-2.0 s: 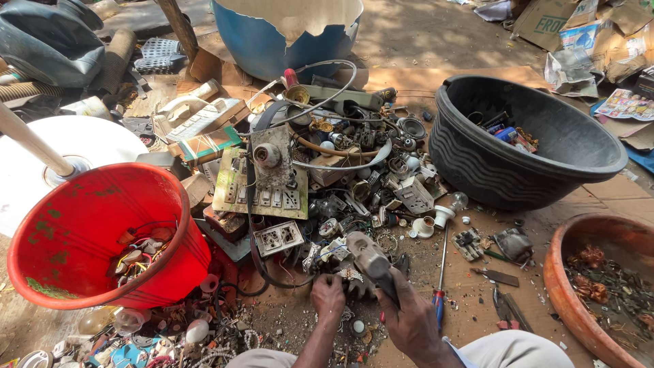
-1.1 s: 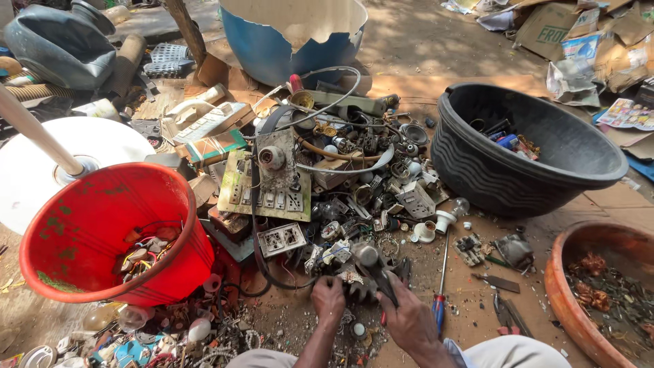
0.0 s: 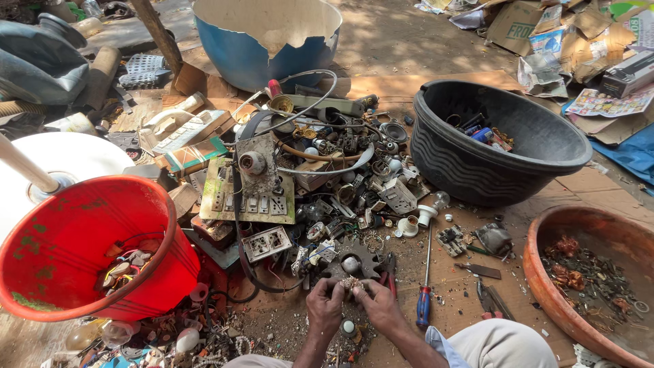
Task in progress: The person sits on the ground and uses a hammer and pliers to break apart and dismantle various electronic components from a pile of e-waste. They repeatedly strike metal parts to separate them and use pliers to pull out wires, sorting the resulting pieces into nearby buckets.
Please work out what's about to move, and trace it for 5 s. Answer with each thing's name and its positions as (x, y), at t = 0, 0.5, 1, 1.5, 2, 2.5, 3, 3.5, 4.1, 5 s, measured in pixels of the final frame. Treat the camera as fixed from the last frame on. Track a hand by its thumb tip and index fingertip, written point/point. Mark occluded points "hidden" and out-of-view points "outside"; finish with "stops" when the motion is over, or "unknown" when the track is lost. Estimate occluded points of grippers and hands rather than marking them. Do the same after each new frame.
hammer with dark handle: (366, 280) (366, 280) (366, 280) (366, 280) (366, 280) (366, 280) (366, 280) (369, 270) (354, 279) (345, 287)
small broken component with metal contacts: (349, 283) (353, 288) (344, 288) (344, 295) (340, 297) (355, 299) (343, 278) (335, 271) (332, 276) hidden
left hand: (339, 283)/(343, 286) (351, 289)/(346, 279) (339, 290)/(351, 296) (331, 280)/(347, 292) (328, 287)/(335, 299) (357, 299)/(347, 304) (335, 282)/(336, 291) (329, 280)/(329, 292) (326, 286)/(329, 291) (329, 281)/(329, 287)
right hand: (355, 288)/(353, 287) (359, 289)/(362, 296) (352, 292)/(353, 301) (353, 296)/(351, 302) (356, 300)/(351, 297) (362, 300)/(364, 309) (357, 283)/(361, 271) (368, 285)/(370, 292) (366, 301)/(373, 281) (359, 301)/(365, 288)

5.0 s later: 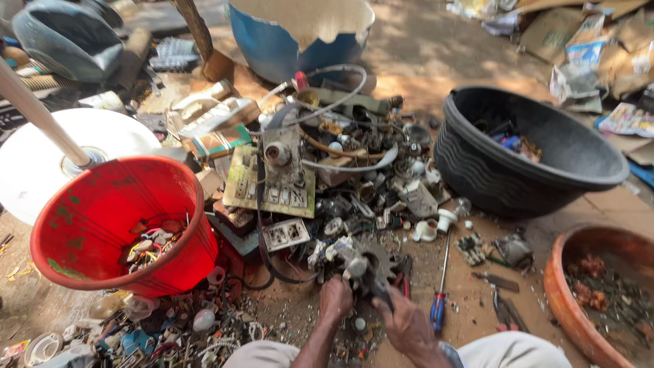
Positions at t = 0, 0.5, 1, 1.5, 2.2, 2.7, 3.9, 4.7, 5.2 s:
hammer with dark handle: (373, 286) (368, 288) (365, 286) (390, 296) stops
small broken component with metal contacts: hidden hidden hidden (365, 280) (372, 289) (359, 299) (367, 292) (338, 271) (353, 304)
left hand: (344, 278)/(344, 284) (344, 281)/(342, 284) (344, 279)/(343, 283) (355, 285)/(352, 299) (361, 286)/(362, 293) (343, 272)/(343, 281) (361, 283)/(366, 283) (331, 271)/(336, 273) (349, 287)/(358, 287)
right hand: (378, 300)/(384, 288) (374, 298)/(382, 287) (372, 299)/(381, 293) (390, 283)/(395, 282) (379, 288)/(380, 288) (368, 300)/(368, 309) (378, 288)/(371, 290) (386, 289)/(387, 262) (386, 264)/(375, 252)

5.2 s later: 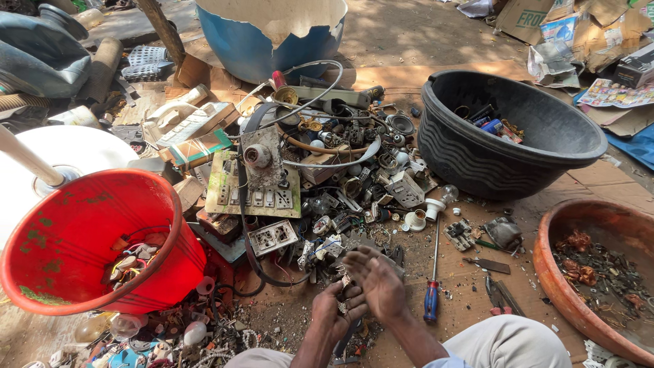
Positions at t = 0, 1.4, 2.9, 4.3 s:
red-handled pliers: (399, 260) (399, 260) (396, 271) (355, 308)
small broken component with metal contacts: (343, 303) (320, 294) (334, 274) (334, 274)
left hand: (337, 285)/(347, 285) (306, 271)/(320, 264) (332, 274)/(332, 269) (327, 270)/(328, 272)
right hand: (372, 260)/(360, 249) (342, 305)/(343, 307) (402, 277)/(403, 289) (344, 343)/(350, 339)

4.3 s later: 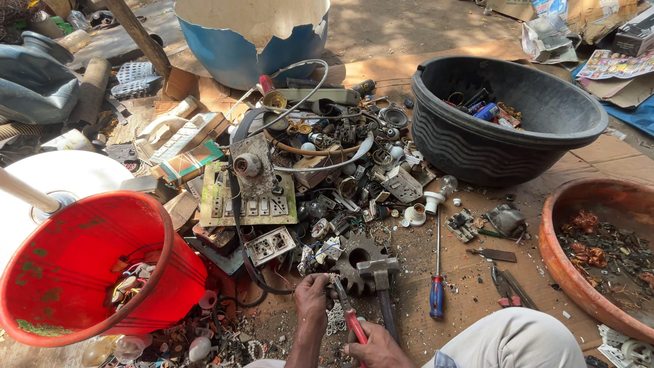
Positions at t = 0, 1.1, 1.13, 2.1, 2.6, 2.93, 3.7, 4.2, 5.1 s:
red-handled pliers: (352, 317) (351, 315) (350, 317) (361, 308) (354, 320) (352, 319) (357, 318) (353, 335) (349, 342)
small broken component with metal contacts: (333, 279) (333, 279) (333, 279) (327, 279) (333, 286) (334, 288) (313, 283) (314, 299) (388, 283)
left hand: (326, 275)/(327, 277) (325, 275)/(332, 282) (328, 275)/(333, 279) (309, 270)/(318, 274) (328, 278)/(336, 278) (330, 279)/(337, 277) (303, 273)/(309, 276) (287, 275)/(307, 279) (277, 304)/(289, 300)
right hand: (348, 349)/(354, 345) (356, 325)/(346, 324) (352, 325)/(346, 328) (364, 324)/(357, 324) (365, 352)/(358, 347) (367, 352)/(360, 347) (354, 344)/(367, 351) (363, 365)/(360, 342) (426, 264)/(391, 269)

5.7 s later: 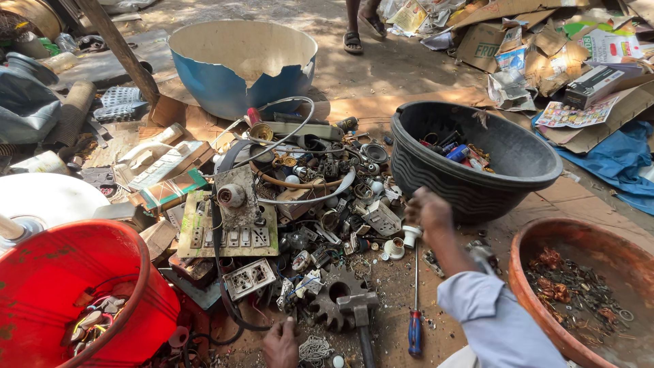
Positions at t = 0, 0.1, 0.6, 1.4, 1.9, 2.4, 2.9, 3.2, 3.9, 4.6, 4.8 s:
white switch parts joined by wire: (301, 286) (301, 286) (301, 286) (301, 291) (318, 314) (311, 328) (331, 323) (331, 320) (318, 323) (316, 290) (316, 291)
left hand: (289, 318)/(295, 323) (294, 321)/(296, 322) (297, 320)/(298, 320) (309, 342)/(305, 344) (293, 326)/(303, 324) (301, 335)/(297, 316) (330, 345)/(322, 319) (326, 335)/(331, 335) (306, 326)/(303, 329) (310, 302)/(311, 301) (308, 303)/(310, 302)
right hand: (417, 185)/(411, 188) (378, 240)/(378, 236) (374, 253)/(375, 246) (318, 297)/(317, 275) (337, 319)/(332, 316) outside/(340, 356) (340, 335)/(340, 320) (345, 328)/(339, 316) (340, 325)/(337, 339) (355, 335)/(355, 337) (357, 326)/(361, 333)

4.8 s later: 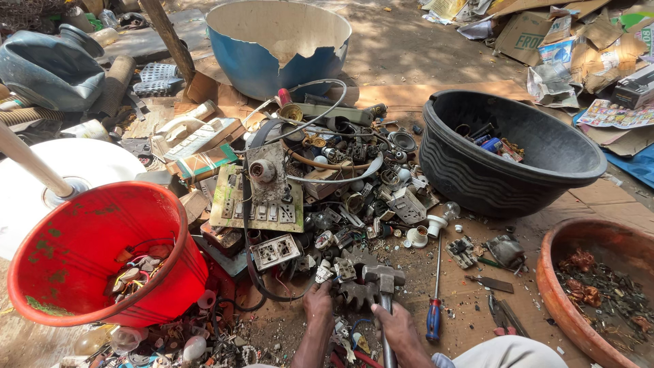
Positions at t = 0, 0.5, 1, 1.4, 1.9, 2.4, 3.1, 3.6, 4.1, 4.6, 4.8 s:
hammer with dark handle: (385, 298) (374, 273) (366, 286) (373, 292) (363, 287) (365, 281) (372, 276) (357, 284) (365, 286) (358, 284) (367, 287)
right hand: (375, 306)/(378, 313) (372, 284)/(381, 268) (363, 299)/(370, 290) (368, 303)/(378, 284) (362, 305)/(374, 289) (367, 298)/(371, 282) (368, 293)/(377, 273) (365, 304)/(365, 274) (365, 303)/(374, 278) (362, 303)/(369, 281) (366, 300)/(373, 274)

